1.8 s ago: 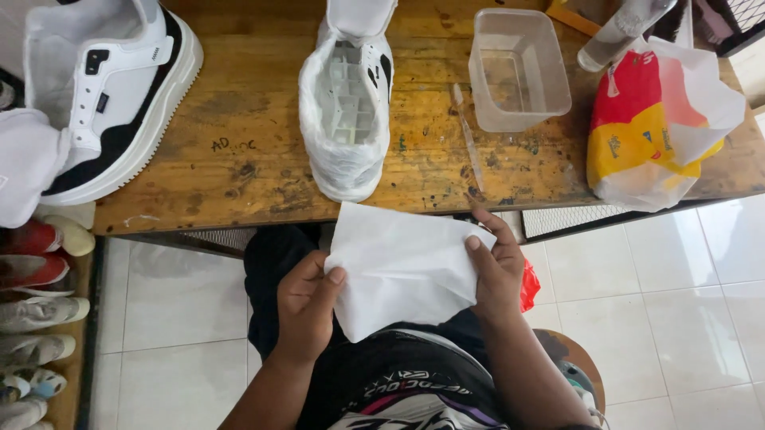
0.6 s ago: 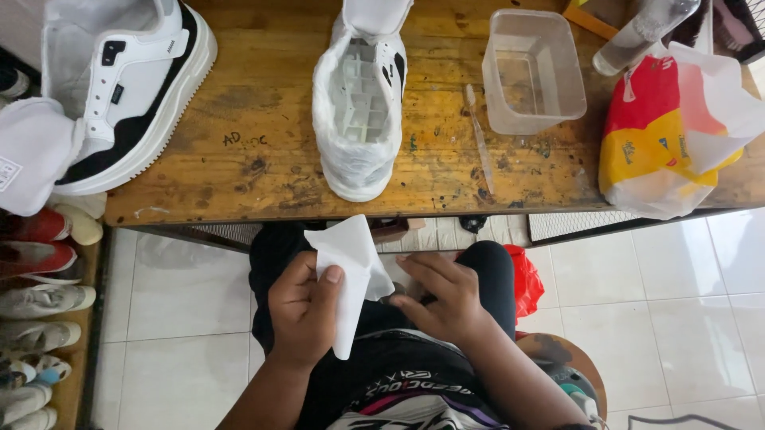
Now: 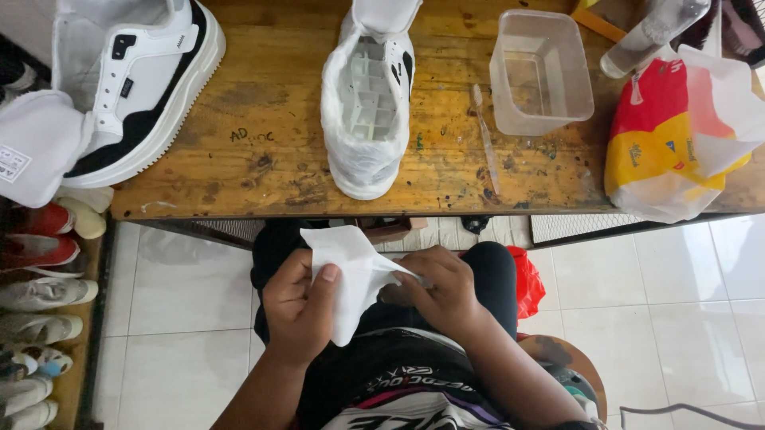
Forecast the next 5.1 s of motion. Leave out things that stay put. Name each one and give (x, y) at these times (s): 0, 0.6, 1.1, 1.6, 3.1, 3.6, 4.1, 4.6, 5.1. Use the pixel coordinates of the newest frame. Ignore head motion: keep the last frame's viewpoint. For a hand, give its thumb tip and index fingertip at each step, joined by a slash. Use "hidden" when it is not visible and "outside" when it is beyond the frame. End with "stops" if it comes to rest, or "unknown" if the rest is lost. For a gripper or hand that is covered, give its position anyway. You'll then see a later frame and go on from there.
white tissue sheet: (354, 272) (386, 270) (385, 277) (351, 257) (381, 298) (393, 289) (389, 263) (383, 213) (386, 210)
left hand: (329, 270)/(336, 278) (317, 262)/(323, 270) (330, 263)/(300, 222) (363, 278)/(356, 258) (392, 298)/(385, 290) (368, 288)/(375, 285) (340, 257)/(347, 258) (305, 200)/(318, 195) (299, 187)/(313, 180)
right hand: (399, 273)/(397, 265) (439, 252)/(437, 239) (439, 251)/(437, 234) (398, 291)/(410, 258) (400, 292)/(401, 287) (424, 277)/(420, 271) (440, 254)/(437, 243) (450, 197)/(454, 192) (458, 200)/(463, 197)

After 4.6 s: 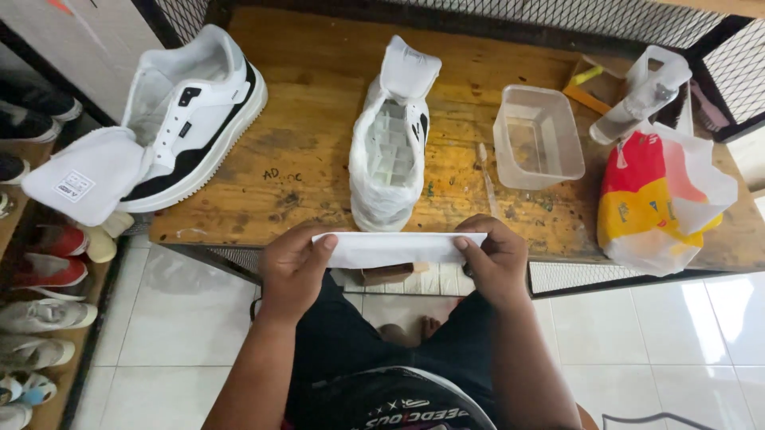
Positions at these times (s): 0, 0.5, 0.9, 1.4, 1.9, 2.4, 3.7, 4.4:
white tissue sheet: (398, 250) (400, 247) (403, 234) (415, 235) (417, 232) (420, 232) (420, 227) (416, 226)
left hand: (332, 232)/(343, 229) (325, 222)/(337, 216) (332, 201)/(340, 194) (346, 200)/(351, 191) (347, 194)/(349, 185) (352, 190)/(351, 181) (352, 183)/(349, 174) (327, 188)/(329, 161)
right hand: (459, 239)/(462, 235) (466, 242)/(470, 240) (473, 239)/(475, 239) (488, 237)/(490, 236) (490, 240)/(491, 243) (494, 241)/(494, 242) (491, 234)/(493, 234) (494, 232)/(494, 233)

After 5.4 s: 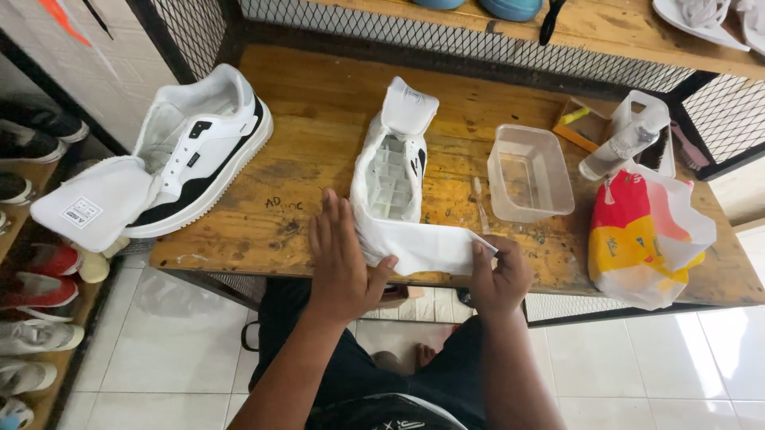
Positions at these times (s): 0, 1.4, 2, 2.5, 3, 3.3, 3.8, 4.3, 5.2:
white tissue sheet: (418, 247) (409, 236) (406, 235) (401, 236) (396, 239) (392, 239) (389, 242) stops
left hand: (395, 257)/(345, 201) (392, 285)/(350, 238) (397, 284)/(351, 237) (401, 291)/(398, 250) (404, 285)/(413, 257) (392, 294)/(396, 262) (352, 261)/(339, 220) (354, 258)/(337, 218) (358, 257)/(343, 218)
right hand: (482, 243)/(485, 244) (476, 215)/(477, 216) (472, 214)/(474, 213) (461, 201)/(461, 197) (453, 192)/(452, 188) (449, 187)/(448, 183) (437, 182)/(438, 176) (428, 175)/(427, 169) (433, 185)/(419, 172)

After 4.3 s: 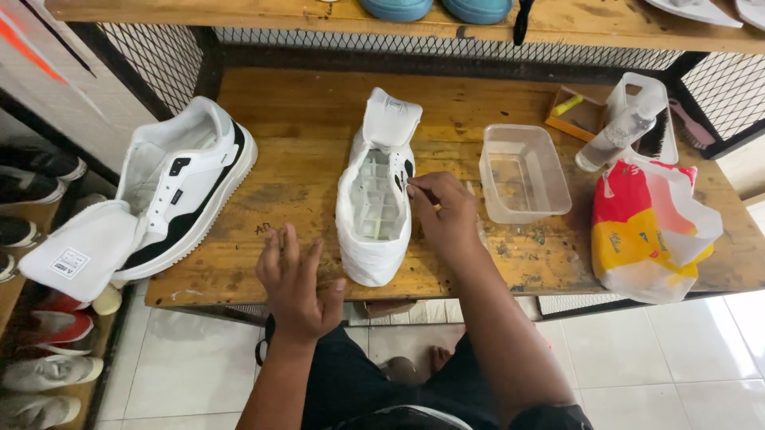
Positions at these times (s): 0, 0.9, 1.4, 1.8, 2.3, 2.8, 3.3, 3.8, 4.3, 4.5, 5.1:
clear toothbrush: (482, 232) (482, 232) (482, 232) (479, 225) (469, 224) (444, 216) (418, 218) (430, 213) (425, 222) (424, 219) (433, 213)
left hand: (342, 280)/(322, 241) (345, 279)/(327, 240) (341, 276)/(321, 233) (310, 250)/(304, 215) (346, 162)/(328, 134) (313, 142)/(322, 126) (311, 139)/(317, 129) stops
right hand: (411, 187)/(409, 181) (417, 197)/(401, 185) (428, 250)/(433, 177) (475, 244)/(491, 234) (475, 244)/(484, 238) (453, 254)/(446, 234) (434, 250)/(423, 225) (443, 247)/(435, 222) (436, 260)/(429, 235) (437, 255)/(428, 226) (442, 250)/(435, 221)

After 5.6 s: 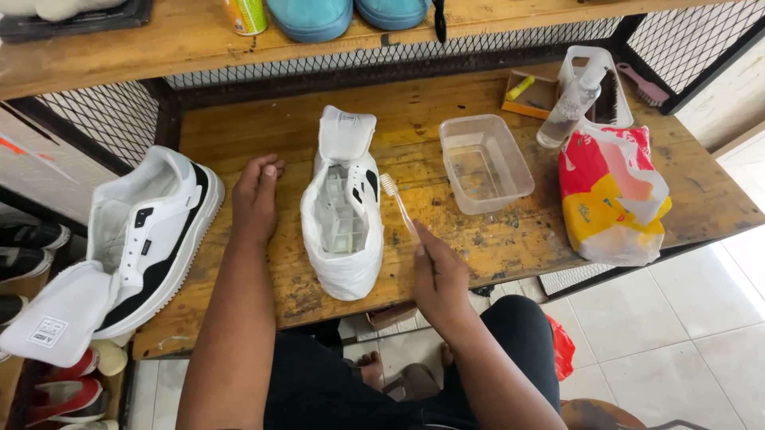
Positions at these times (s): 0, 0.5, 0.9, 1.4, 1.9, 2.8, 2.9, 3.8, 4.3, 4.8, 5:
white tissue sheet: (347, 275) (347, 275) (347, 275) (347, 275) (347, 275) (347, 275) (347, 275) (333, 266) stops
white and black sneaker: (343, 209) (343, 209) (343, 209) (343, 209) (343, 209) (343, 208) (341, 207) (323, 210) stops
clear toothbrush: (404, 215) (399, 225) (395, 237) (403, 233) (390, 245) (392, 246) (398, 241) (390, 221) (377, 192) (375, 199) (371, 207)
left hand: (268, 165)/(276, 157) (267, 164)/(276, 156) (268, 166)/(277, 157) (269, 166)/(278, 156) (271, 165)/(279, 155) (312, 192)/(284, 137) (306, 191)/(280, 135) (261, 204)/(260, 147) stops
right hand: (423, 252)/(414, 226) (424, 255)/(410, 229) (410, 264)/(399, 245) (408, 270)/(403, 242) (396, 275)/(390, 251) (397, 278)/(397, 254) (403, 277)/(406, 251) (412, 250)/(403, 236) (409, 211)/(397, 203) (407, 215)/(394, 210) (407, 224)/(394, 216)

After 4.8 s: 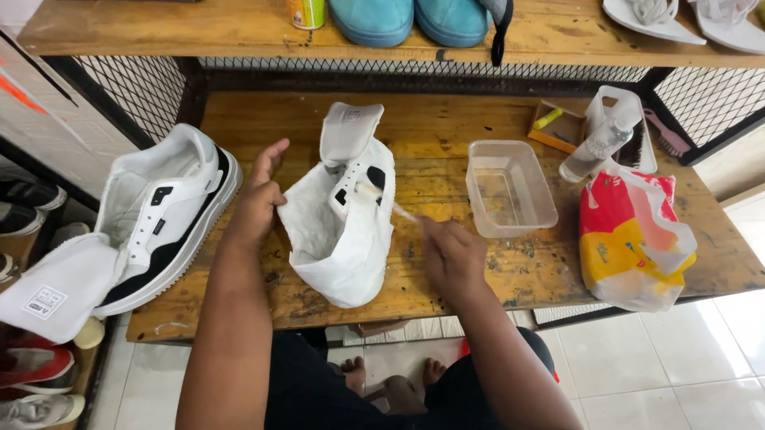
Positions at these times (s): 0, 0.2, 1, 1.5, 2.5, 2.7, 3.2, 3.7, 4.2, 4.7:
clear toothbrush: (399, 210) (394, 218) (396, 227) (395, 221) (521, 209) (528, 194) (399, 227) (389, 251) (389, 261) (401, 275)
right hand: (430, 232)/(417, 224) (428, 240)/(417, 230) (427, 247)/(414, 241) (425, 240)/(411, 234) (538, 226)/(530, 216) (545, 217)/(540, 201) (429, 260)/(416, 245) (415, 279)/(404, 267) (409, 286)/(399, 273) (414, 295)/(406, 285)

